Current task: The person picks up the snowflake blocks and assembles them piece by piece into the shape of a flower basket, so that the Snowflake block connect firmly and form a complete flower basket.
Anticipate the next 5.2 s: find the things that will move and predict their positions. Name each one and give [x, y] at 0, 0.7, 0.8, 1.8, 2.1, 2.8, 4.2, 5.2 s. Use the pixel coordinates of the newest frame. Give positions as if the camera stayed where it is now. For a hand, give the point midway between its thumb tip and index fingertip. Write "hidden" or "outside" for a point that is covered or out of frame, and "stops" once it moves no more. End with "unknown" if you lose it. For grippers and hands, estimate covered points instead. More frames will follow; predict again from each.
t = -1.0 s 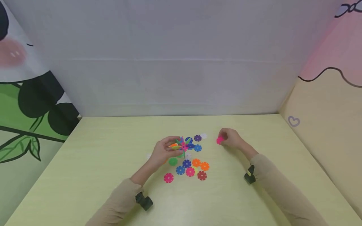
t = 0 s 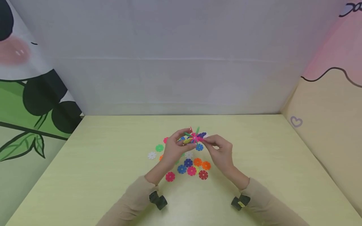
multicolored snowflake block assembly: [193, 137] [190, 142] [189, 145] [178, 151] [184, 152] [187, 153] [178, 149] [184, 148]
pink snowflake block: [200, 139] [196, 144] [193, 147] [184, 153] [191, 156] hidden [185, 154] [193, 152]
orange snowflake block: [206, 166] [206, 166] [206, 166] [208, 165] [199, 143] [193, 141] [181, 141] [187, 138]
left hand: [189, 136] [185, 137] [184, 137] [174, 143] [181, 144] [185, 146] [176, 147] [183, 145]
right hand: [197, 141] [195, 145] [192, 147] [202, 162] [195, 142] [187, 140] [194, 147] [193, 141]

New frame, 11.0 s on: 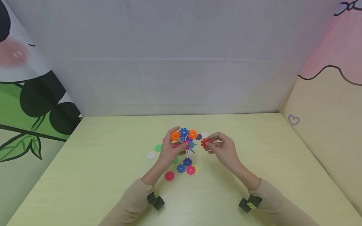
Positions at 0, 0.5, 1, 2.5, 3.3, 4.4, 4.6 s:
multicolored snowflake block assembly: [185, 141] [185, 141] [187, 142] [178, 142] [177, 142] [186, 139] [186, 139]
orange snowflake block: [176, 136] [176, 138] [177, 140] [168, 146] [168, 146] [176, 147] [175, 145]
blue snowflake block: [184, 132] [184, 134] [184, 135] [169, 139] [169, 138] [176, 138] [177, 138]
orange snowflake block: [193, 134] [193, 134] [193, 135] [177, 135] [176, 134] [183, 131] [183, 130]
dark red snowflake block: [205, 144] [201, 144] [200, 143] [187, 137] [186, 134] [193, 131] [193, 130]
pink snowflake block: [191, 170] [191, 170] [191, 170] [191, 170] [199, 151] [200, 136] [200, 135]
right hand: [201, 143] [197, 142] [195, 143] [191, 154] [193, 151] [195, 136] [195, 136]

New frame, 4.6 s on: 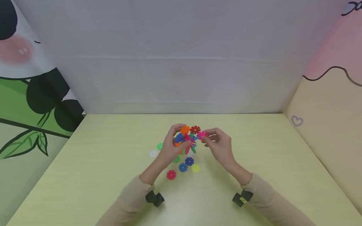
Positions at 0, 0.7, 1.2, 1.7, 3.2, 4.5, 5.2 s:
multicolored snowflake block assembly: [188, 139] [185, 142] [185, 142] [185, 143] [174, 144] [179, 142] [182, 139]
orange snowflake block: [178, 144] hidden hidden hidden [166, 157] [176, 156] [180, 153]
orange snowflake block: [185, 130] [179, 138] [179, 138] [178, 140] [166, 139] [168, 137] [172, 136]
dark red snowflake block: [195, 130] [188, 136] [188, 137] [186, 138] [174, 136] [176, 131] [180, 130]
pink snowflake block: [202, 135] [197, 138] [196, 138] [195, 139] [184, 138] [186, 131] [190, 129]
yellow snowflake block: [196, 168] [196, 168] [196, 168] [196, 168] [197, 168] [197, 136] [197, 134]
left hand: [183, 134] [186, 138] [186, 137] [185, 138] [172, 136] [176, 132] [181, 131]
right hand: [197, 135] [192, 138] [192, 139] [190, 140] [191, 169] [191, 136] [193, 133]

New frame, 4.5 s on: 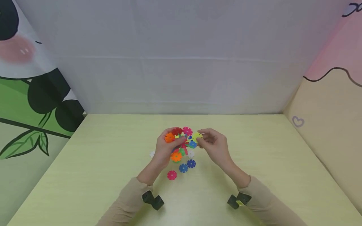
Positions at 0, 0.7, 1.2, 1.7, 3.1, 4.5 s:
multicolored snowflake block assembly: [179, 143] [183, 140] [183, 140] [183, 139] [166, 138] [180, 132]
orange snowflake block: [176, 157] [181, 154] [180, 154] [180, 153] [163, 152] [179, 145]
orange snowflake block: [169, 137] [173, 136] [173, 136] [173, 136] [154, 134] [168, 129]
dark red snowflake block: [177, 131] [180, 130] [180, 131] [180, 131] [161, 129] [173, 122]
pink snowflake block: [187, 131] [191, 130] [191, 130] [191, 129] [170, 127] [182, 119]
yellow snowflake block: [197, 137] [198, 134] [198, 135] [197, 134] [177, 132] [191, 124]
left hand: [176, 132] [181, 132] [182, 130] [182, 129] [160, 128] [175, 123]

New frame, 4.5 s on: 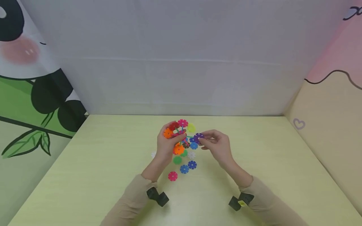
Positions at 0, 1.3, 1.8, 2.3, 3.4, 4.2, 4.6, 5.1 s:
multicolored snowflake block assembly: [180, 136] [186, 139] [182, 146] [171, 145] [180, 135] [186, 137] [184, 137] [184, 139]
orange snowflake block: [179, 149] [187, 153] [187, 159] [176, 157] [190, 145] [194, 144] stops
blue snowflake block: hidden [180, 151] [177, 160] [166, 158] [181, 149] [186, 149] [187, 150] [186, 152]
orange snowflake block: [168, 133] [175, 139] [170, 147] [158, 147] hidden hidden hidden hidden
dark red snowflake block: [174, 126] [180, 132] [172, 141] [159, 142] [168, 136] [173, 138] [172, 139] [171, 141]
pink snowflake block: [183, 123] [188, 127] [177, 137] [164, 135] [171, 127] [176, 130] [173, 132] [172, 135]
yellow snowflake block: [191, 128] [196, 131] [186, 136] [173, 134] [181, 124] [184, 126] [181, 127] [180, 129]
purple snowflake block: [199, 137] [200, 138] [193, 141] [181, 139] [190, 127] [193, 127] [190, 126] [189, 129]
blue snowflake block: [194, 146] [194, 146] [194, 146] [194, 146] [197, 136] [197, 135] [196, 135] [194, 136]
left hand: [175, 127] [183, 131] [179, 140] [166, 137] [174, 128] [179, 130] stops
right hand: [195, 137] [195, 138] [190, 138] [189, 143] [192, 134] [192, 133] [191, 133] [190, 135]

